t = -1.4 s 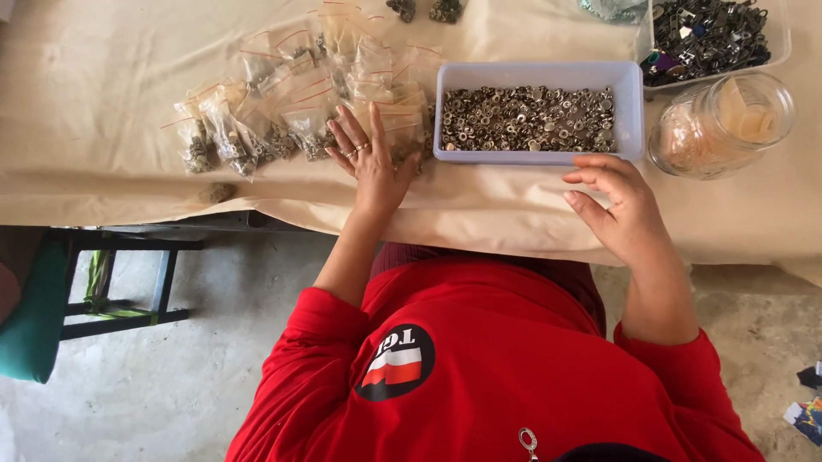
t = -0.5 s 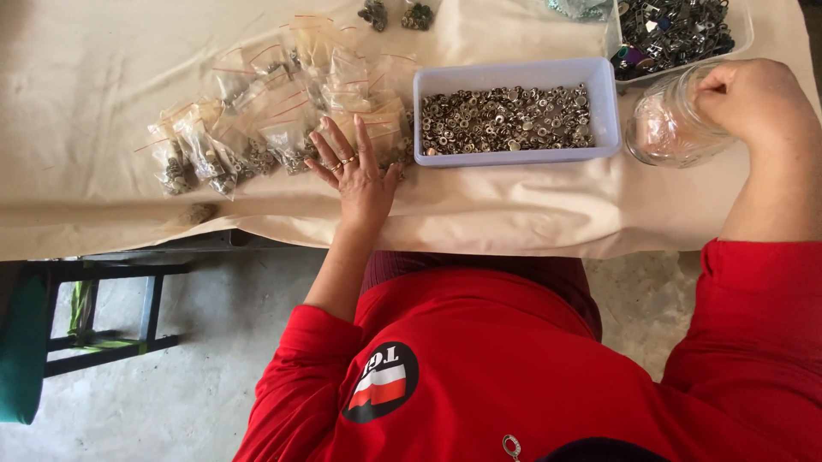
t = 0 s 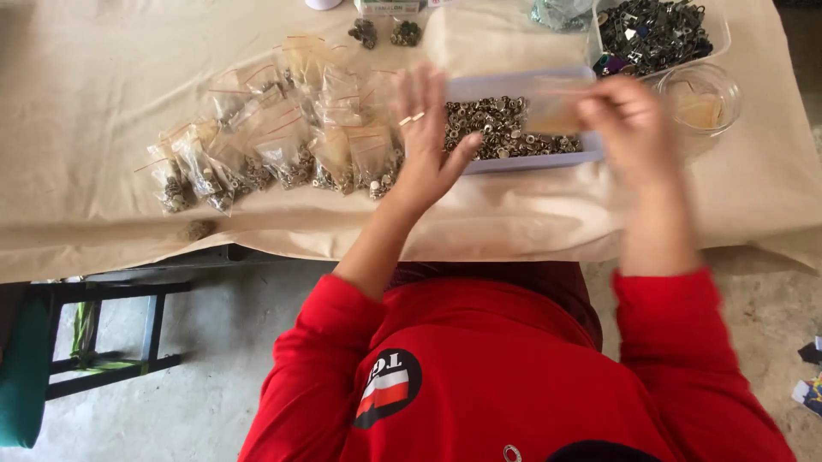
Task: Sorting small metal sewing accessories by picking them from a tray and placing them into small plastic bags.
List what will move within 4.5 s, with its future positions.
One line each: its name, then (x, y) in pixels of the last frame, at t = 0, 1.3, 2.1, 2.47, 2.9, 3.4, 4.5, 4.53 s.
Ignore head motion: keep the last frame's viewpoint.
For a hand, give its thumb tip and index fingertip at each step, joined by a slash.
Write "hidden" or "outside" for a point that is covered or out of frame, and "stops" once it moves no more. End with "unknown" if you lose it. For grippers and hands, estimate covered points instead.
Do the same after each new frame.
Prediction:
small clear plastic zip bag: (552, 108) (500, 173) (496, 218) (493, 232) (461, 150) (454, 95) (474, 112) (473, 111)
left hand: (479, 135)/(437, 75) (502, 174)/(504, 163) (497, 241)/(518, 209) (495, 256)/(518, 225) (475, 165)/(482, 142) (465, 104)/(448, 67) (487, 123)/(475, 87) (487, 123)/(474, 87)
right hand: (584, 102)/(585, 97) (504, 182)/(503, 168) (495, 236)/(504, 240) (498, 243)/(510, 252) (529, 128)/(523, 120) (483, 152)/(473, 146) (519, 89)/(515, 80) (521, 86)/(517, 78)

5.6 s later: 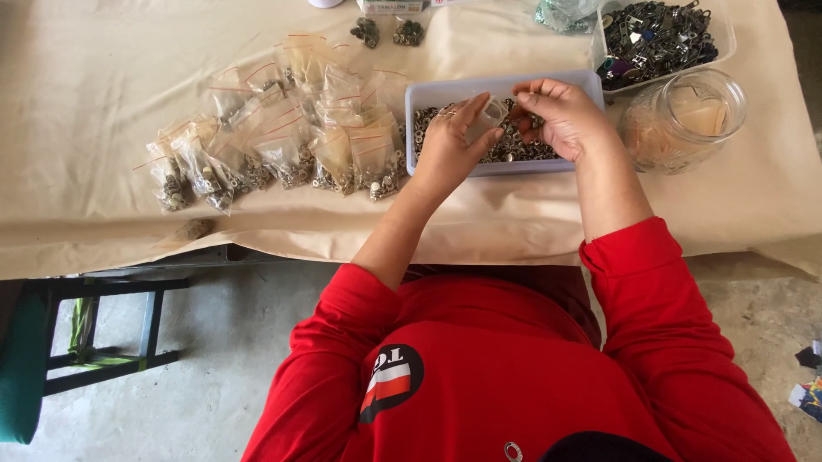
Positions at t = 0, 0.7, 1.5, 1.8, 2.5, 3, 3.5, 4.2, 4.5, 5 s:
handful of small metal fasteners: (529, 115) (540, 107) hidden hidden hidden (514, 85) (519, 86) (528, 84) stops
right hand: (519, 97)/(514, 93) (532, 83)/(521, 81) (506, 93)/(505, 93) (501, 96)/(498, 94) (502, 96)/(493, 93) (517, 87)/(506, 75) (518, 84)/(509, 74) (528, 87)/(516, 68) (523, 94)/(500, 80) (515, 102)/(493, 91)

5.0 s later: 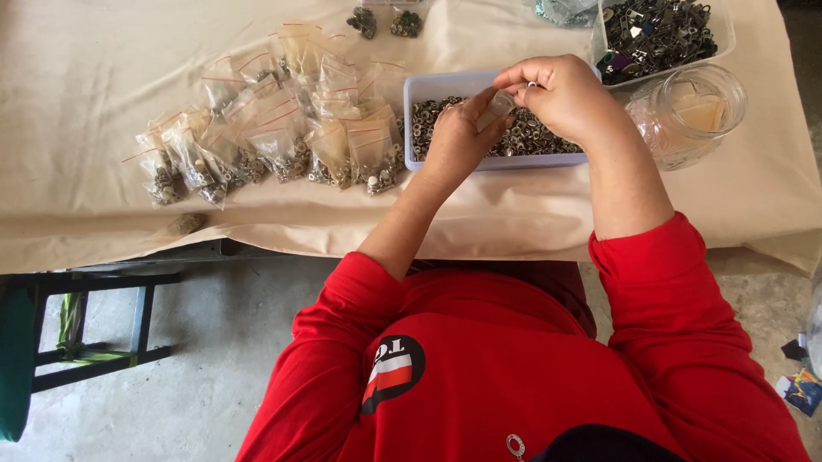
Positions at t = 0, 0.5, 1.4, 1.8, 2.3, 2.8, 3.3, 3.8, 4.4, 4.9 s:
small clear plastic zip bag: (495, 109) (493, 109) (495, 110) (496, 110) (493, 109) (493, 108) (495, 107) (496, 106) (479, 101) (482, 106)
left hand: (507, 120)/(500, 88) (508, 119)/(497, 88) (510, 119)/(498, 88) (512, 118)/(498, 87) (509, 117)/(497, 86) (510, 117)/(496, 86) (508, 117)/(503, 86) (512, 118)/(499, 85) (495, 107)/(479, 78) (498, 115)/(487, 85)
right hand: (517, 97)/(495, 85) (515, 92)/(497, 76) (523, 74)/(520, 65) (511, 75)/(499, 70) (524, 78)/(514, 63) (519, 80)/(507, 69) (528, 96)/(493, 87) (520, 92)/(490, 77) (509, 152)/(511, 136) (523, 95)/(518, 92)

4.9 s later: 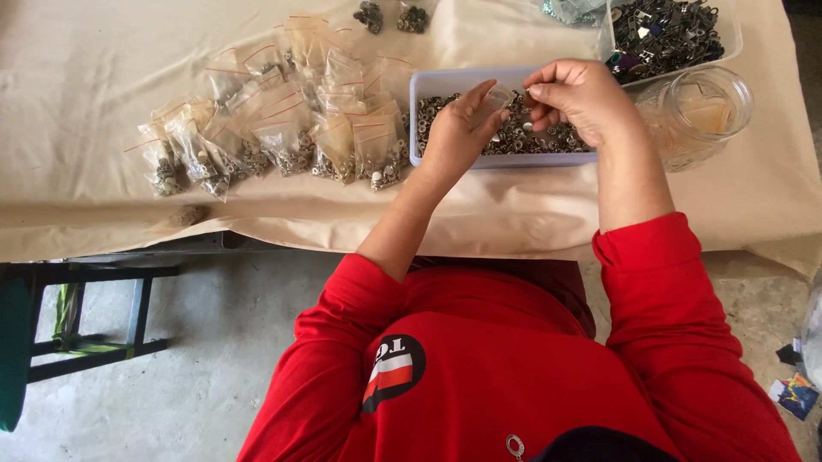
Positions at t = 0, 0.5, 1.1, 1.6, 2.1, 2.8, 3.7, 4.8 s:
small clear plastic zip bag: (489, 103) (499, 104) (500, 107) (499, 107) (499, 103) (473, 75) (483, 99) (493, 103)
handful of small metal fasteners: (530, 98) (521, 89) (543, 77) (540, 80) (541, 74) hidden hidden hidden
handful of small metal fasteners: hidden hidden hidden hidden hidden hidden (534, 97) (547, 64)
left hand: (505, 112)/(494, 82) (514, 116)/(504, 83) (517, 118)/(505, 84) (516, 118)/(505, 84) (513, 116)/(504, 83) (488, 88)/(475, 50) (497, 107)/(486, 77) (506, 113)/(497, 81)
right hand: (531, 93)/(526, 89) (520, 87)/(509, 79) (519, 86)/(515, 81) (516, 93)/(512, 72) (512, 79)/(511, 72) (452, 142)/(455, 139) (525, 96)/(526, 89) (545, 67)/(536, 57)

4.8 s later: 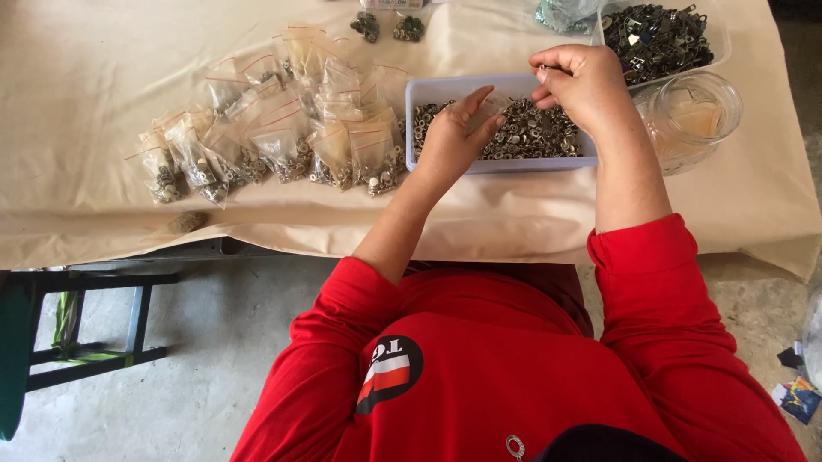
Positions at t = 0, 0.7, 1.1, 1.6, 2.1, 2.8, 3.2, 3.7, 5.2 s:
handful of small metal fasteners: (539, 71) (527, 88) (527, 88) (523, 93) (534, 90) (551, 79) (535, 89) (537, 84) (521, 91)
left hand: (500, 118)/(491, 88) (506, 123)/(497, 91) (507, 125)/(501, 93) (507, 125)/(500, 92) (507, 125)/(501, 93) (507, 126)/(500, 93) (512, 127)/(506, 93) (512, 127)/(507, 94) (508, 128)/(500, 95)
right hand: (537, 73)/(529, 64) (525, 89)/(511, 86) (516, 100)/(508, 87) (515, 106)/(506, 92) (514, 99)/(504, 93) (521, 87)/(518, 81) (508, 104)/(508, 94) (531, 89)/(511, 76) (522, 96)/(504, 95)

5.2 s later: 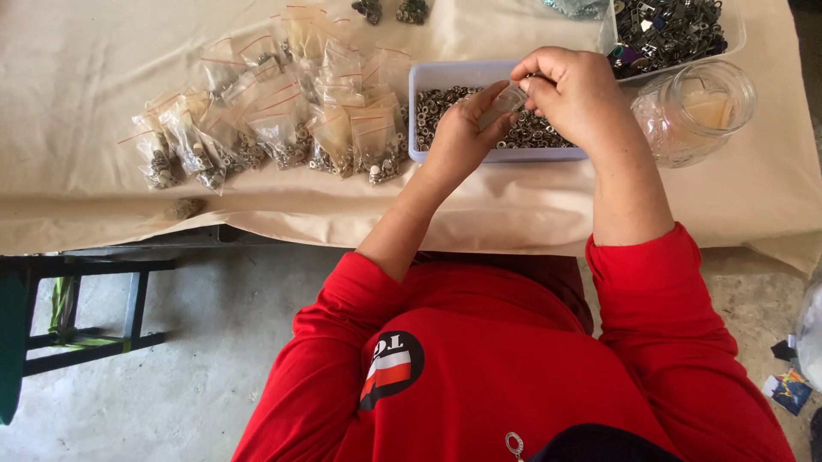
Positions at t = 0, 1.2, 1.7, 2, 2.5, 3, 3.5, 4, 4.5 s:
right hand: (531, 83)/(513, 82) (521, 112)/(526, 89) (539, 75)/(542, 81) (529, 78)/(534, 74) (533, 68)/(533, 72) (533, 72)/(533, 69) (518, 120)/(514, 118) (534, 71)/(528, 69) (522, 88)/(519, 71)

